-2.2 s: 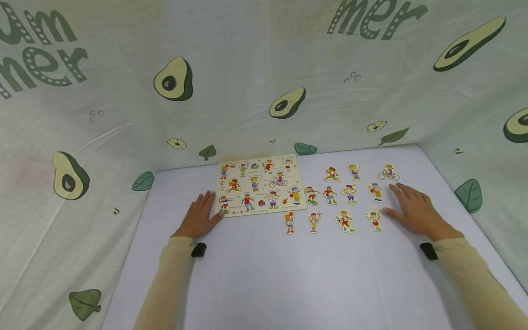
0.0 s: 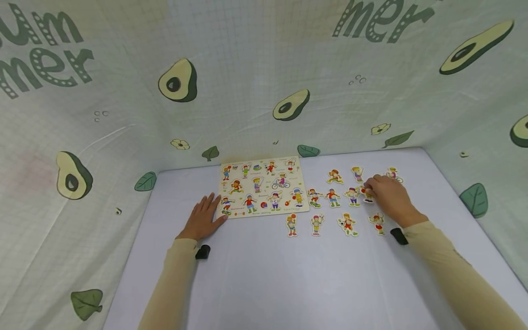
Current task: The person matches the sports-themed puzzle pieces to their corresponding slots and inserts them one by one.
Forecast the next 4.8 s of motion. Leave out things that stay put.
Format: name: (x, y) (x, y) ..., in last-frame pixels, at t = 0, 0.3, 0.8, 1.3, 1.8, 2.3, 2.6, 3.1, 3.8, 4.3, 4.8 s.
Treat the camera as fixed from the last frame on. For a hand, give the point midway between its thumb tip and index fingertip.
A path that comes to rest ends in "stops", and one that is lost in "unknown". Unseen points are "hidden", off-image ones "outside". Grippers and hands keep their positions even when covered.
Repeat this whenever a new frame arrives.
puzzle piece of child in blue helmet and yellow shirt: (367, 193) (352, 193) (328, 196) (313, 198) (301, 197) stops
right hand: (372, 191) (357, 191) (331, 195) (315, 197) (303, 197) (299, 197) (298, 198) (306, 195) (344, 193) (357, 196) (356, 197)

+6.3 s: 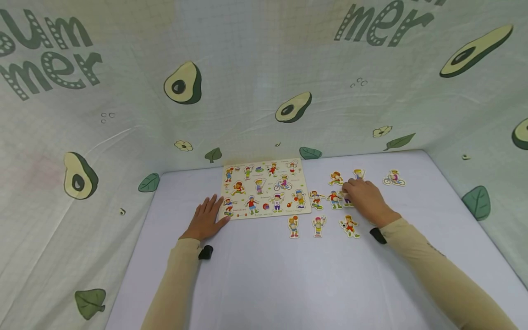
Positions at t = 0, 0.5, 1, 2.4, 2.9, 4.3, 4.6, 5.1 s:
puzzle piece of child in white shirt and purple shorts: (346, 196) (334, 196) (317, 199) (279, 202) stops
right hand: (350, 196) (338, 196) (321, 198) (280, 202) (276, 202) (325, 195) (335, 196) (340, 202)

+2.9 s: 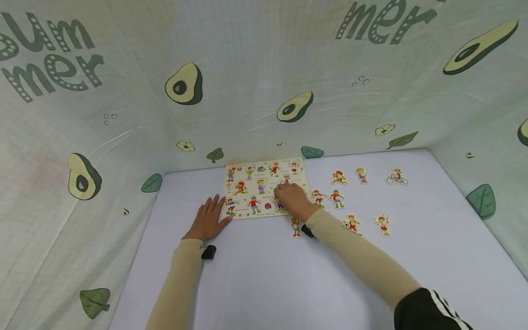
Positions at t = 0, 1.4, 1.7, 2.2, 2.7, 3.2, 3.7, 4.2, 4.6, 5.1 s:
puzzle piece of skater in red shirt and blue trousers: (337, 199) (337, 199) (337, 199) (337, 199) (336, 198) (329, 195) (308, 195) (284, 199) (270, 202) (257, 203)
right hand: (278, 202) (327, 194) (337, 195) (342, 201) (342, 203) (333, 196) (310, 195) (287, 200) (273, 204) (259, 205)

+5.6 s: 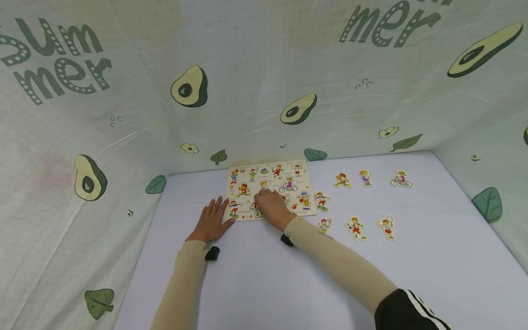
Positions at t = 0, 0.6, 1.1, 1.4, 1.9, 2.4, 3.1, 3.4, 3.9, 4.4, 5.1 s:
right hand: (259, 206) (256, 207) (257, 205) (258, 206) (264, 206) (288, 205) (324, 203) (328, 204) (327, 204) (325, 202) (327, 199)

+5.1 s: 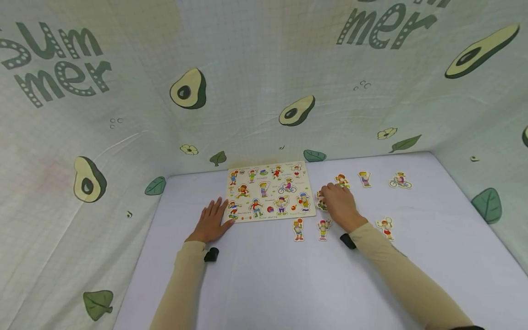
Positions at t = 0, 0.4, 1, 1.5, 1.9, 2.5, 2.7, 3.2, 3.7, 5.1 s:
puzzle piece of child on green skateboard: (323, 201) (314, 198) (294, 202) (273, 205) (259, 208) (244, 210) (239, 210) (235, 210) stops
right hand: (326, 200) (316, 197) (294, 201) (273, 205) (258, 208) (243, 210) (240, 210) (235, 207) (233, 206) (263, 208)

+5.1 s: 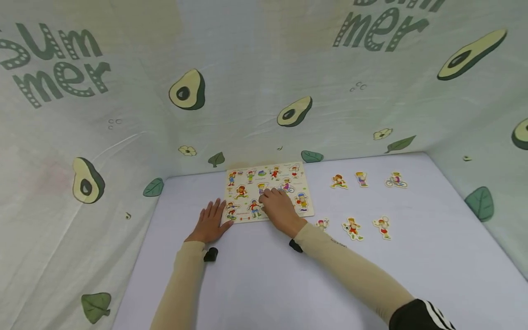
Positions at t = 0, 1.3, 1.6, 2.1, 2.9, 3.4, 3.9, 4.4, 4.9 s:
puzzle piece of racket player in red shorts: (383, 228) (383, 228) (383, 228) (383, 228) (383, 228) (382, 226) (373, 219) (349, 201) (328, 191)
right hand: (262, 208) (347, 212) (366, 216) (384, 226) (389, 231) (389, 230) (379, 220) (353, 202) (330, 191)

